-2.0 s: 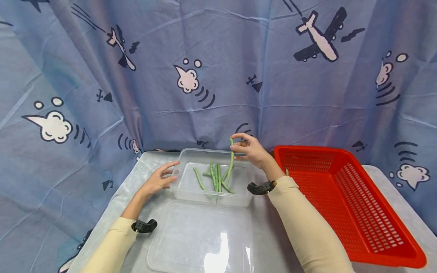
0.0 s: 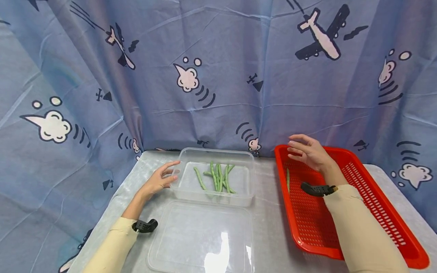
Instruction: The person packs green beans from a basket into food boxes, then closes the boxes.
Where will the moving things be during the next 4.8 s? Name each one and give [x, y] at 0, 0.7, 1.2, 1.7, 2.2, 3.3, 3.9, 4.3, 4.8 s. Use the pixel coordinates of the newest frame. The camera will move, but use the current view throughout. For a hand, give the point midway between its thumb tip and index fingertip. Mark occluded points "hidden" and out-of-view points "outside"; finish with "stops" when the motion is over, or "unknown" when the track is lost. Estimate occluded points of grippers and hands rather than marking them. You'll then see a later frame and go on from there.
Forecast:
right hand: [295, 142] [296, 171] [295, 175] stops

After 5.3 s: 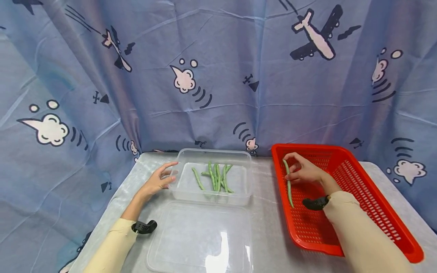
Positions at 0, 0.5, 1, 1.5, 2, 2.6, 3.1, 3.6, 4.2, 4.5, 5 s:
green bean: [289, 183] [305, 170] [301, 157] [278, 150] [252, 152] [227, 158] [217, 167] [209, 174] [201, 180] stops
right hand: [292, 169] [313, 154] [311, 141] [286, 133] [259, 136] [235, 142] [225, 150] [221, 156] [224, 148] [218, 149] [206, 169]

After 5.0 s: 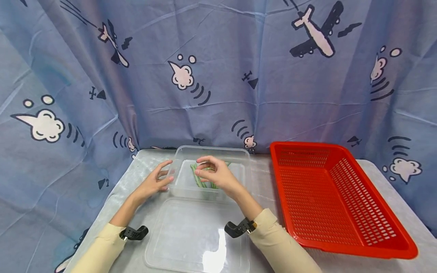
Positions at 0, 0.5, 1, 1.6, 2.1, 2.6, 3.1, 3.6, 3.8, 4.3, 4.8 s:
clear plastic box lid: [199, 234] [199, 234] [199, 234] [199, 234] [199, 234] [199, 234] [201, 233] [200, 233] [200, 234] [199, 231] [192, 228]
left hand: [180, 169] [177, 181] [174, 192] [175, 197] [176, 200] [179, 204] [177, 208] [173, 209] [172, 209] [170, 206] [164, 199]
right hand: [204, 167] [202, 183] [211, 202] [234, 206] [248, 207] [250, 212] [248, 216] [249, 215] [249, 213] [248, 211] [244, 207]

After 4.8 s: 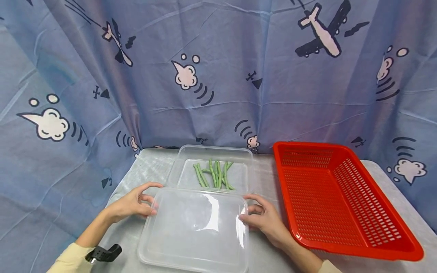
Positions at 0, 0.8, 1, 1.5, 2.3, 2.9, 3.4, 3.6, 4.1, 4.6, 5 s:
clear plastic box lid: [196, 228] [180, 221] [182, 219] [196, 204] [209, 180] [216, 165] [216, 154] stops
left hand: [167, 199] [153, 189] [152, 188] [161, 176] [170, 158] [173, 154] [174, 152] [175, 151] [179, 153] [177, 161] [180, 157]
right hand: [248, 208] [237, 197] [237, 194] [250, 176] [263, 156] [273, 149] [273, 149] [273, 148] [274, 145] [277, 147] [276, 149]

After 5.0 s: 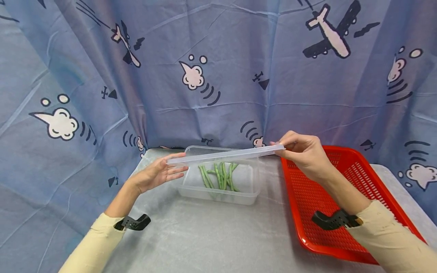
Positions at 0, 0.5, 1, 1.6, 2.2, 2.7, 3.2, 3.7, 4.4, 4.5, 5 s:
clear plastic box lid: [225, 155] [225, 160] [225, 158] [221, 153] [219, 161] [221, 157] [225, 155] [222, 159] [211, 154] [210, 156] [206, 162]
left hand: [186, 158] [183, 159] [181, 157] [179, 151] [180, 158] [180, 159] [183, 160] [182, 158] [178, 153] [178, 153] [176, 156]
right hand: [283, 151] [284, 158] [282, 161] [278, 167] [275, 168] [275, 166] [275, 156] [275, 159] [259, 151] [258, 153] [251, 161]

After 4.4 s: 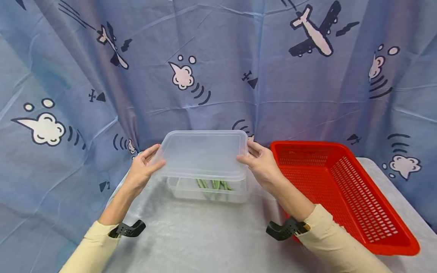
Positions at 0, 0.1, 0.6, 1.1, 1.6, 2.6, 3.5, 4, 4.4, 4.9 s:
clear plastic box lid: [202, 154] [202, 156] [197, 162] [205, 167] [210, 171] stops
left hand: [170, 154] [169, 154] [168, 157] [175, 162] [183, 164] [183, 165] [183, 164] [184, 162] stops
right hand: [249, 149] [249, 151] [243, 159] [247, 163] [254, 167] [256, 166] [253, 165] [252, 164] [253, 164] [252, 159]

